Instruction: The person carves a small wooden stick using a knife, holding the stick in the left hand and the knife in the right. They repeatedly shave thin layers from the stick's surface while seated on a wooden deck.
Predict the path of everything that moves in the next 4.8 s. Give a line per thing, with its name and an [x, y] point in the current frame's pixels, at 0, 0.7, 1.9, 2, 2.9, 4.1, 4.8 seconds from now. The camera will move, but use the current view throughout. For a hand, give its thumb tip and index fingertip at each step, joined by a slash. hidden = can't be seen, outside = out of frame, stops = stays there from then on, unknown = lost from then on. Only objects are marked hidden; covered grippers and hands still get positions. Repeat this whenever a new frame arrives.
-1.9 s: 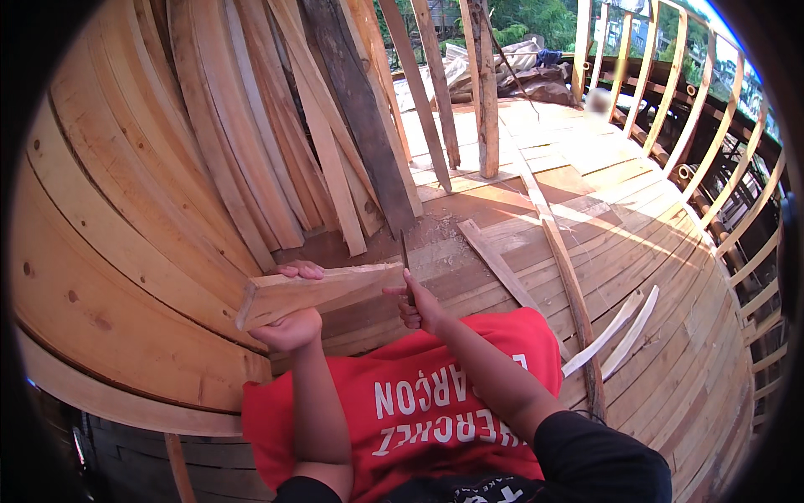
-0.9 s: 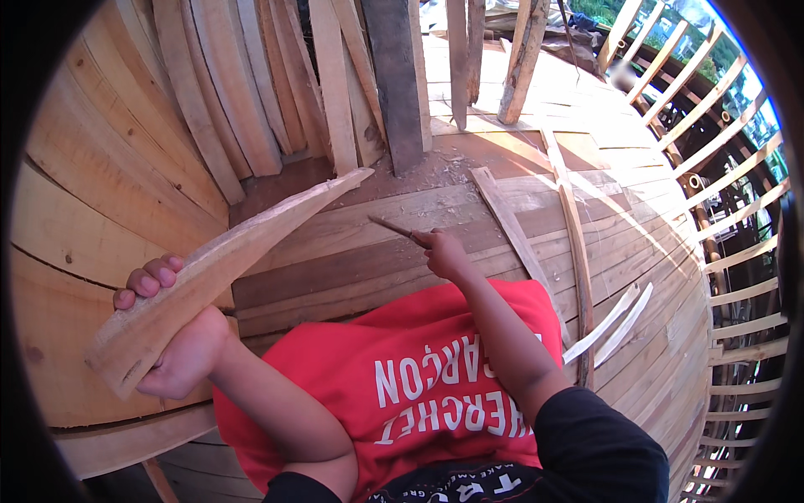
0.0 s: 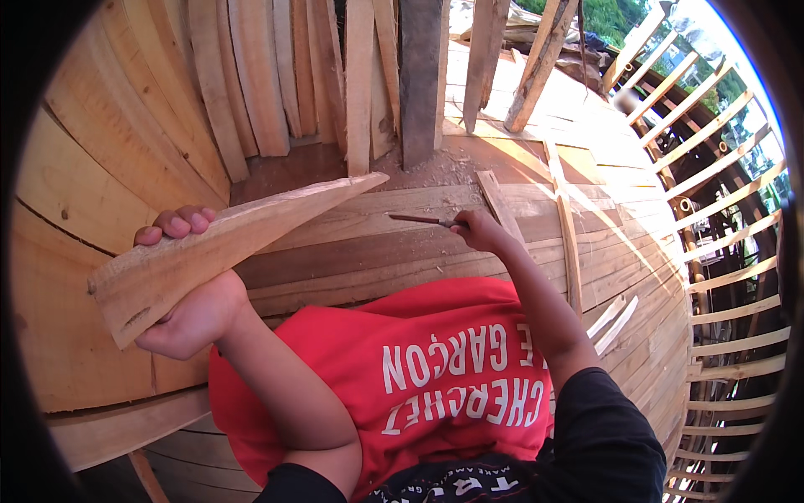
tapered wooden stick: [226, 244] [237, 236] [306, 233] [323, 231] [476, 232] [332, 228] [326, 220]
carving knife: [430, 221] [451, 214] [481, 187] [459, 193] [498, 203] [416, 214] [403, 185]
left hand: [131, 313]/[151, 239] [149, 298]/[170, 225] [162, 287]/[266, 214] [166, 297]/[286, 215] [353, 224]/[395, 202] [160, 300]/[208, 296] [169, 266]/[209, 282]
right hand: [458, 231]/[456, 223] [479, 241]/[456, 223] [487, 224]/[488, 220] [458, 229]/[461, 231] [479, 203]/[466, 210] [421, 231]/[419, 244] [405, 215]/[410, 218]

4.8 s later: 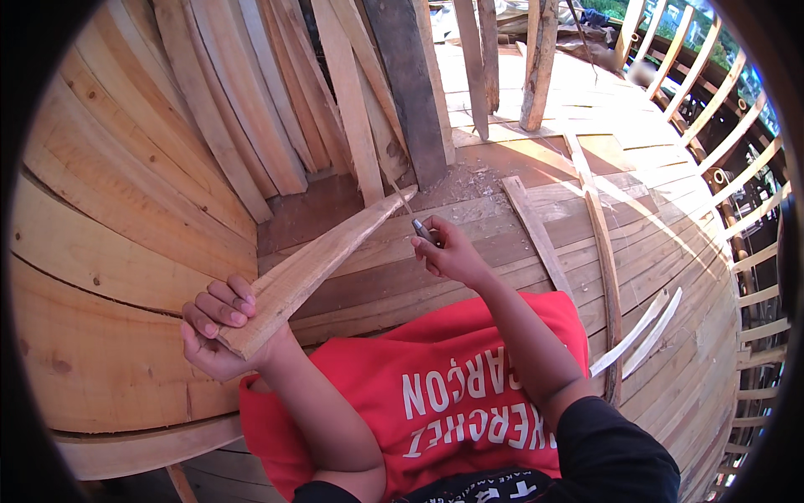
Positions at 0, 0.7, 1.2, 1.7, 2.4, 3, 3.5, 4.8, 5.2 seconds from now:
tapered wooden stick: [314, 267] [336, 268] [339, 264] [334, 270] [329, 269] [327, 264] [342, 267] [340, 266] [332, 269]
carving knife: [408, 210] [407, 222] [407, 215] [398, 223] [357, 245] [354, 238] [359, 228] [423, 214] [404, 215]
left hand: [182, 321]/[215, 333] [191, 330]/[224, 335] [217, 307]/[251, 317] [208, 330]/[240, 336] [203, 319]/[238, 319] [198, 319]/[230, 317] [214, 326]/[251, 319] [222, 326]/[259, 318] [225, 327]/[261, 320]
right hand: [414, 240]/[421, 243] [416, 241]/[423, 248] [418, 238]/[426, 250] [412, 243]/[418, 255] [394, 241]/[398, 267] [387, 240]/[390, 269] [407, 226]/[411, 256] [430, 221]/[432, 244] [425, 223]/[427, 248]

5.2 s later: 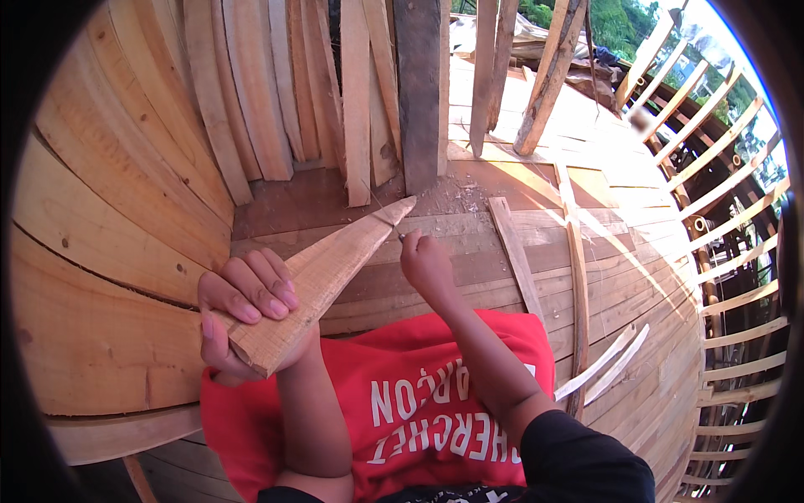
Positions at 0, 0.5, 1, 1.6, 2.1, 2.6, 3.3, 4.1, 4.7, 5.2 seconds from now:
tapered wooden stick: [329, 270] [291, 272] [287, 271] [285, 264] [288, 265] [300, 263] [288, 262] [304, 254] [312, 270] [301, 266]
carving knife: [392, 221] [393, 221] [353, 233] [340, 234] [354, 218] [396, 211] [372, 220] [410, 210] [386, 225] [338, 232]
left hand: [204, 320]/[244, 316] [182, 296]/[217, 300] [184, 297]/[215, 297] [178, 290]/[206, 291] [187, 292]/[218, 293] [193, 292]/[225, 292] [191, 289]/[218, 291] [200, 281]/[227, 285] [183, 310]/[221, 307] [179, 301]/[213, 303]
right hand: [412, 232]/[409, 258] [417, 234]/[413, 255] [378, 235]/[381, 266] [355, 259]/[368, 268] [374, 249]/[384, 261] [403, 229]/[408, 248] [391, 234]/[398, 248] [417, 223]/[423, 242] [397, 233]/[405, 253] [369, 251]/[383, 269]

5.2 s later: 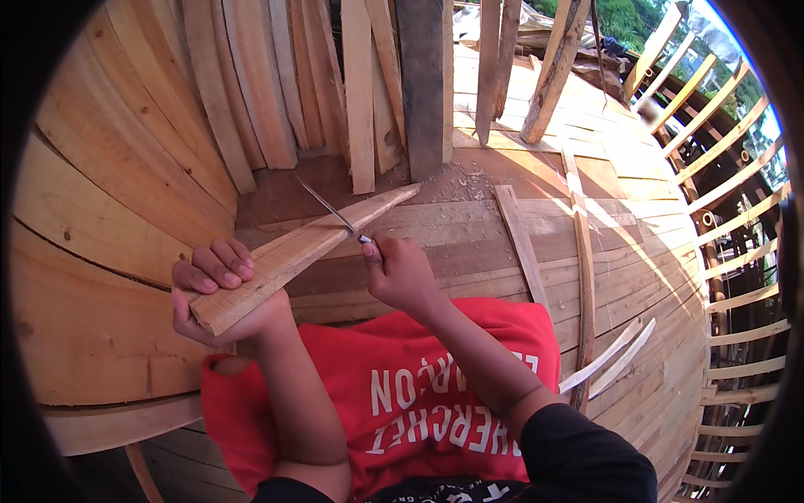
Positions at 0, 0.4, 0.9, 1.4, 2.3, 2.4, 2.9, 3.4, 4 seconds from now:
tapered wooden stick: [299, 251] [293, 254] [296, 252] [302, 259] [293, 247] [290, 249] [320, 234] [341, 243] [399, 243]
carving knife: [340, 218] [363, 199] [415, 205] [374, 201] [375, 199] [353, 206] [409, 189] [383, 196] [394, 201]
left hand: [175, 288]/[209, 290] [179, 289]/[212, 287] [179, 285]/[216, 285] [187, 294]/[224, 290] [183, 286]/[212, 282] [186, 287]/[215, 283] [180, 286]/[248, 261] [212, 306]/[270, 273] [260, 345]/[347, 304]
right hand: [372, 237]/[386, 255] [377, 230]/[389, 246] [423, 212]/[426, 231] [393, 220]/[398, 241] [383, 224]/[392, 246] [375, 229]/[384, 251] [415, 213]/[417, 239] [403, 220]/[412, 253] [402, 223]/[403, 248]

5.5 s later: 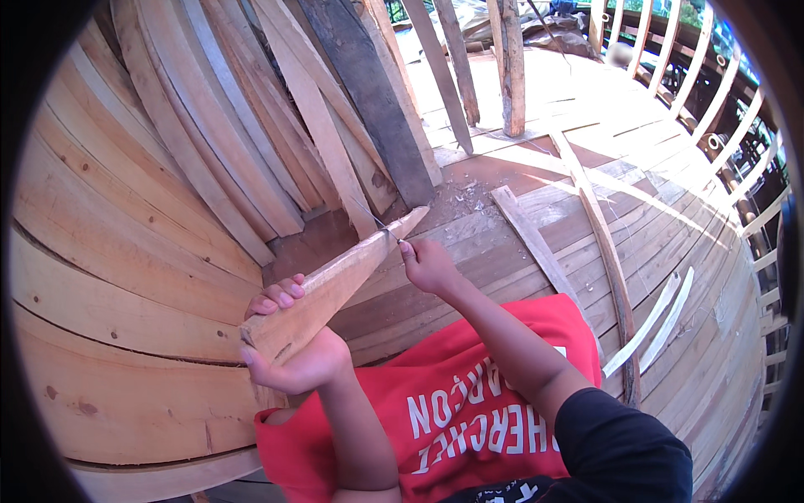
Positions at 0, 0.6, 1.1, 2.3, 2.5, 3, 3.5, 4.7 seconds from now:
tapered wooden stick: [329, 288] [306, 300] [291, 299] [316, 293] [311, 292] [346, 280] [323, 288] [330, 291]
carving knife: [389, 231] [392, 224] [382, 225] [374, 233] [357, 236] [416, 219] [372, 235] [388, 238]
left hand: [241, 349]/[269, 310] [250, 355]/[286, 307] [242, 355]/[282, 307] [247, 346]/[281, 313] [242, 348]/[277, 318] [265, 365]/[318, 322] [252, 363]/[295, 333] [257, 366]/[300, 352]
right hand: [399, 244]/[409, 263] [402, 243]/[414, 262] [400, 246]/[412, 264] [386, 251]/[400, 267] [384, 249]/[398, 264] [419, 234]/[428, 253] [403, 245]/[419, 266] [407, 258]/[423, 274]

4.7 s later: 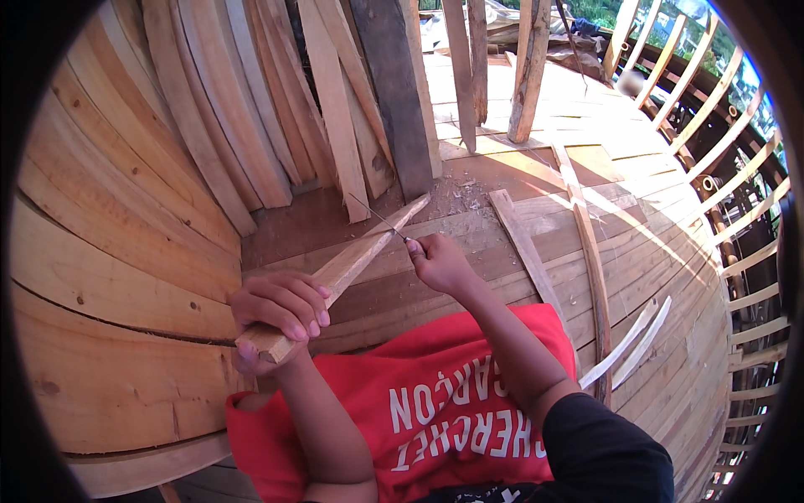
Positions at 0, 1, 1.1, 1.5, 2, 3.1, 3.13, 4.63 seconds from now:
tapered wooden stick: [339, 273] [344, 272] [358, 271] [347, 271] [354, 274] [353, 289] [352, 288] [335, 288]
carving knife: [387, 224] [394, 214] [402, 225] [420, 211] [397, 215] [375, 223] [376, 222] [362, 246]
left hand: [248, 353]/[295, 339] [262, 352]/[309, 339] [270, 353]/[316, 340] [271, 349]/[317, 338] [289, 350]/[335, 344] [265, 391]/[328, 369] [263, 389]/[327, 368] [240, 376]/[289, 371]
right hand: [405, 247]/[418, 265] [429, 222]/[433, 249] [427, 226]/[430, 250] [441, 218]/[444, 241] [434, 224]/[435, 244] [411, 230]/[412, 252] [407, 231]/[409, 254] [397, 242]/[406, 266]

